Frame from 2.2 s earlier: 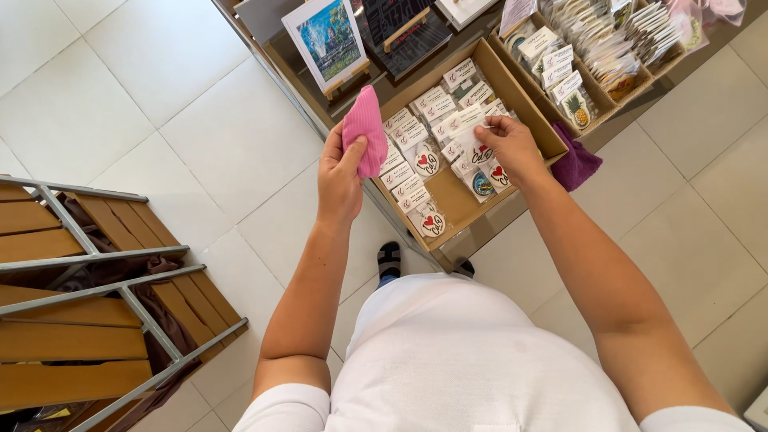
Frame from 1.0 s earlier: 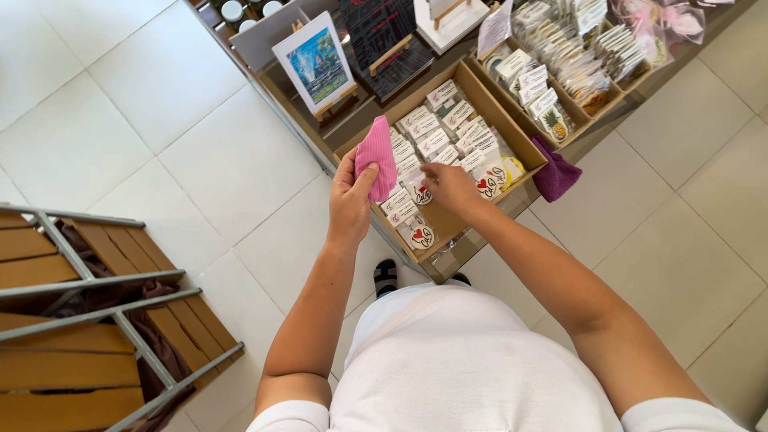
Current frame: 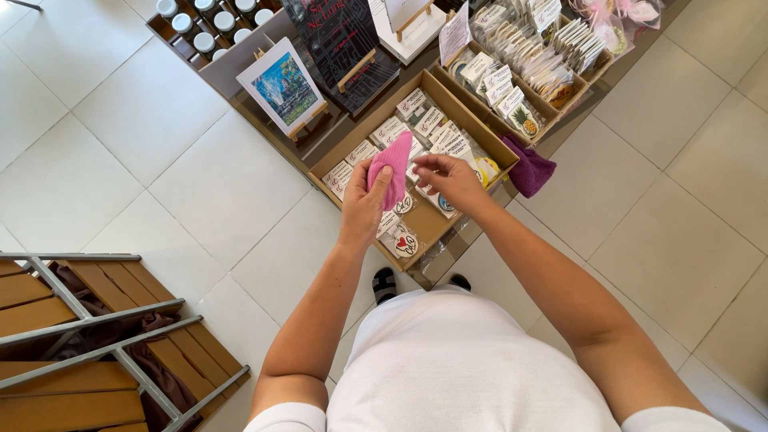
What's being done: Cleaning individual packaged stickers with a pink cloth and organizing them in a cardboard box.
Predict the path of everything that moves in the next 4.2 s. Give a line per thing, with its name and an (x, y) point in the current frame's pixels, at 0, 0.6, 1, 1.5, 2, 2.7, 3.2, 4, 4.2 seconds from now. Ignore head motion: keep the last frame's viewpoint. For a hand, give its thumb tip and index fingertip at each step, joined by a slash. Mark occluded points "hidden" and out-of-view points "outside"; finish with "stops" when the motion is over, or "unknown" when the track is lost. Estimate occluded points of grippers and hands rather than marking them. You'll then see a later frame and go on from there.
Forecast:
pink cloth: (391, 167) (432, 174) (407, 174) (371, 178) (385, 180) (419, 153) (420, 144) (451, 164) (461, 187)
packaged white heart sticker: (451, 187) (451, 187) (451, 187) (451, 187) (444, 181) (460, 183) (470, 181) (470, 198) (458, 177)
left hand: (383, 169)/(387, 161) (428, 169)/(421, 141) (414, 175)/(410, 160) (369, 176)/(364, 157) (371, 170)/(385, 161) (437, 166)/(422, 145) (426, 150)/(417, 126) (439, 191)/(448, 158) (442, 205)/(458, 179)
right hand: (422, 171)/(415, 162) (436, 173)/(434, 168) (433, 160)/(430, 155) (437, 184)/(423, 165) (451, 171)/(457, 167) (459, 176)/(456, 166) (468, 160)/(458, 162) (469, 163)/(459, 169) (467, 157)/(453, 161)

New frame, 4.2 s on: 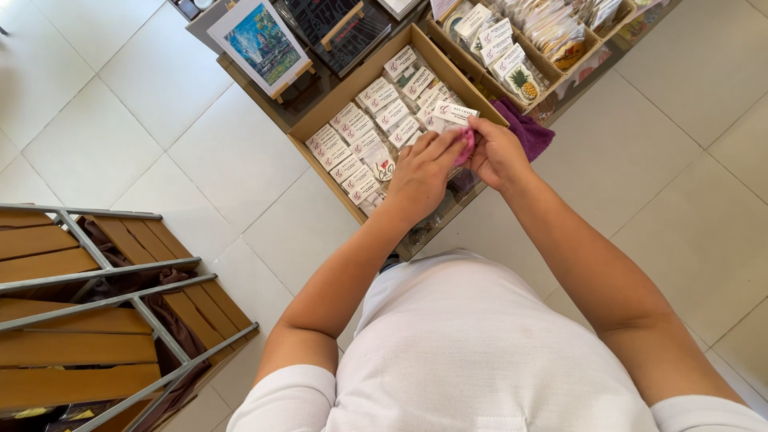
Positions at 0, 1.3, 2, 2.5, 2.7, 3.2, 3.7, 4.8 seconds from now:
pink cloth: (464, 146) (458, 140) (492, 171) (431, 172) (365, 154) (358, 157) (359, 149) (355, 146)
packaged white heart sticker: (452, 127) (458, 157) (496, 143) (450, 133) (419, 146) (405, 163) (398, 160) (390, 168)
left hand: (444, 167)/(462, 138) (446, 167)/(461, 137) (474, 193)/(494, 169) (429, 176)/(440, 153) (365, 157)/(368, 135) (356, 157)/(357, 136) (357, 148)/(360, 127) (353, 147)/(357, 125)
right hand: (475, 118)/(461, 122) (474, 121)/(434, 117) (508, 122)/(473, 116) (470, 99)/(457, 106) (438, 115)/(432, 111) (416, 140)/(416, 133) (414, 143)/(417, 134) (418, 131)/(414, 123)

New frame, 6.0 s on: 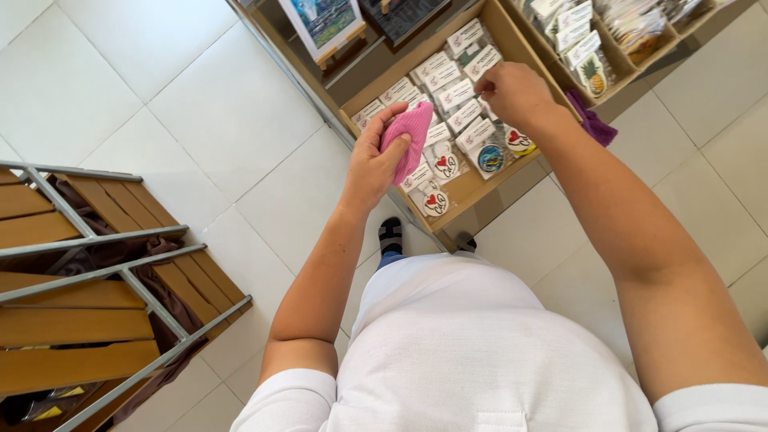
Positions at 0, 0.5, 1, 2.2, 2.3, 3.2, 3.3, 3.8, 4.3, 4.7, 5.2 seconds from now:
pink cloth: (409, 137) (441, 132) (434, 132) (472, 142) (468, 126) (512, 123) (511, 138) (492, 177) (508, 165) (503, 123) (402, 106)
packaged white heart sticker: (516, 137) (516, 137) (501, 141) (520, 138) (519, 140) (517, 160) (520, 137) (501, 138) (527, 148) (526, 155) (481, 152)
left hand: (408, 135)/(407, 107) (439, 128)/(436, 102) (431, 130)/(425, 104) (469, 151)/(476, 122) (465, 139)/(467, 106) (491, 157)/(514, 137) (487, 170)/(511, 152) (474, 193)/(495, 180) (486, 193)/(513, 170) (486, 151)/(503, 119) (398, 112)/(403, 85)
right hand: (486, 96)/(481, 93) (500, 122)/(504, 87) (483, 128)/(486, 96) (523, 115)/(496, 111) (522, 117)/(495, 113) (511, 130)/(499, 123) (514, 128)/(500, 123) (503, 120)/(483, 115) (497, 120)/(467, 117) (506, 119)/(483, 120) (474, 131)/(472, 135)

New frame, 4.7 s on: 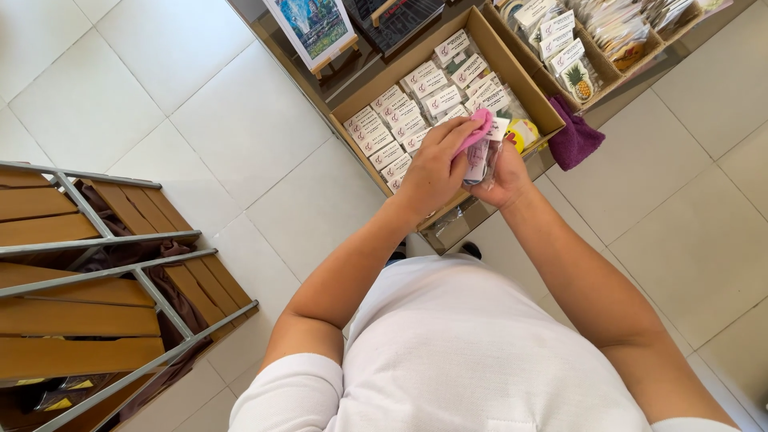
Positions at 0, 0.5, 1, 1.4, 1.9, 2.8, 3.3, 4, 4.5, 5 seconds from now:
pink cloth: (476, 127) (379, 111) (389, 113) (395, 113) (396, 115) (409, 133) (409, 138) (448, 146) (453, 127) (417, 124)
packaged white heart sticker: (484, 151) (451, 155) (442, 162) (439, 161) (416, 168) stops
packaged round blue sticker: hidden hidden hidden hidden hidden (456, 153) (456, 122) (457, 132) (454, 141) (463, 136)
left hand: (461, 154)/(476, 122) (376, 117)/(380, 91) (382, 118)/(388, 95) (390, 118)/(397, 96) (391, 119)/(398, 97) (402, 131)/(404, 105) (410, 147)/(412, 116) (427, 171)/(446, 143) (434, 158)/(456, 130) (408, 147)/(424, 121)
right hand: (486, 125)/(463, 127) (457, 138)/(456, 142) (450, 151)/(455, 151) (453, 153)/(457, 149) (452, 155)/(456, 143) (468, 147)/(469, 137) (480, 112)/(474, 113) (471, 131)/(454, 131) (473, 133)/(461, 132) (485, 128)/(470, 129)

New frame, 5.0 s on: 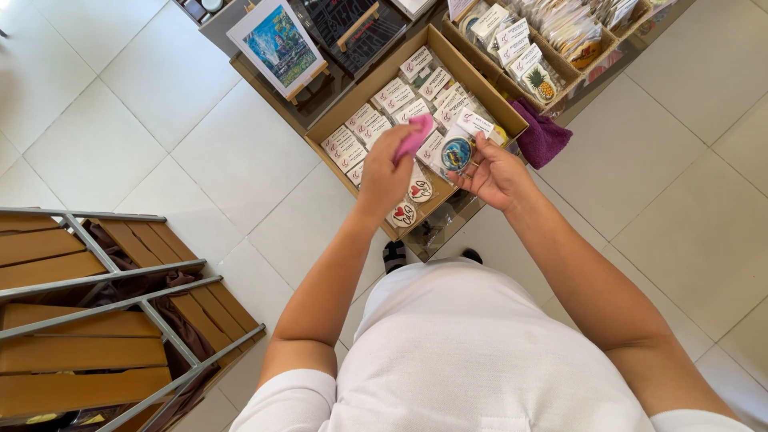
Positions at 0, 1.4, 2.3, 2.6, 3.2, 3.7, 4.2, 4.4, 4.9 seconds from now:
pink cloth: (415, 136) (353, 129) (367, 150) (367, 148) (372, 146) (376, 160) (369, 165) (372, 168) (378, 175)
packaged round blue sticker: (462, 144) (441, 117) (414, 172) (424, 177) (406, 168) stops
left hand: (408, 159)/(422, 133) (342, 131)/(347, 107) (361, 140)/(368, 124) (361, 140)/(369, 125) (343, 131)/(367, 124) (370, 150)/(362, 156) (353, 146)/(348, 142) (354, 149)/(352, 144) (362, 151)/(362, 146)
right hand: (483, 133)/(468, 135) (474, 124)/(472, 116) (444, 177)/(452, 170) (447, 179)/(448, 160) (421, 159)/(417, 135) (404, 150)/(401, 128) (409, 142)/(405, 130) (410, 147)/(408, 140) (403, 148)/(399, 128)

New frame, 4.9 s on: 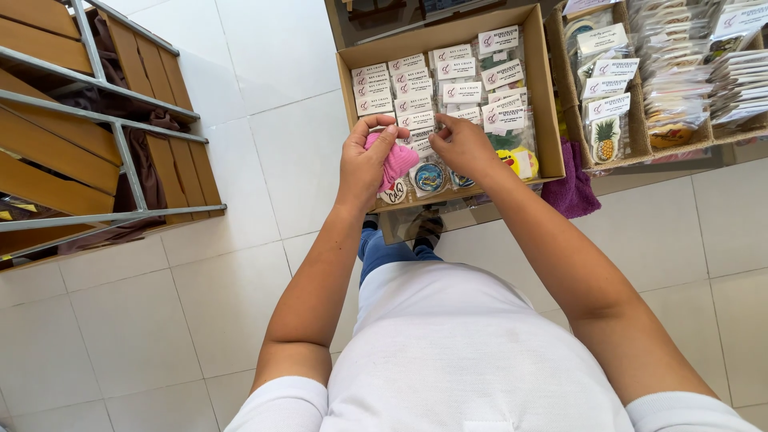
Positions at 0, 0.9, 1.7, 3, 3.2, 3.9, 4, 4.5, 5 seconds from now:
pink cloth: (394, 160) (398, 152) (388, 151) (407, 149) (405, 151) (396, 162) (392, 161) (381, 156) (406, 155)
packaged round blue and white sticker: (461, 176) (461, 176) (446, 109) (458, 124) (457, 127) (457, 125) (451, 107) (421, 162) (426, 172)
left hand: (390, 128)/(392, 122) (404, 129)/(407, 124) (390, 122)/(394, 115) (417, 122)/(422, 112) (413, 124)/(418, 113) (402, 134)/(407, 119) (397, 135)/(403, 121) (379, 126)/(386, 112) (409, 124)/(418, 114)
right hand: (431, 139)/(438, 114) (466, 151)/(462, 123) (459, 91)/(465, 74) (466, 123)/(467, 97) (467, 122)/(470, 102) (461, 121)/(468, 97) (458, 107)/(467, 87) (426, 160)/(431, 136) (452, 126)/(454, 113)

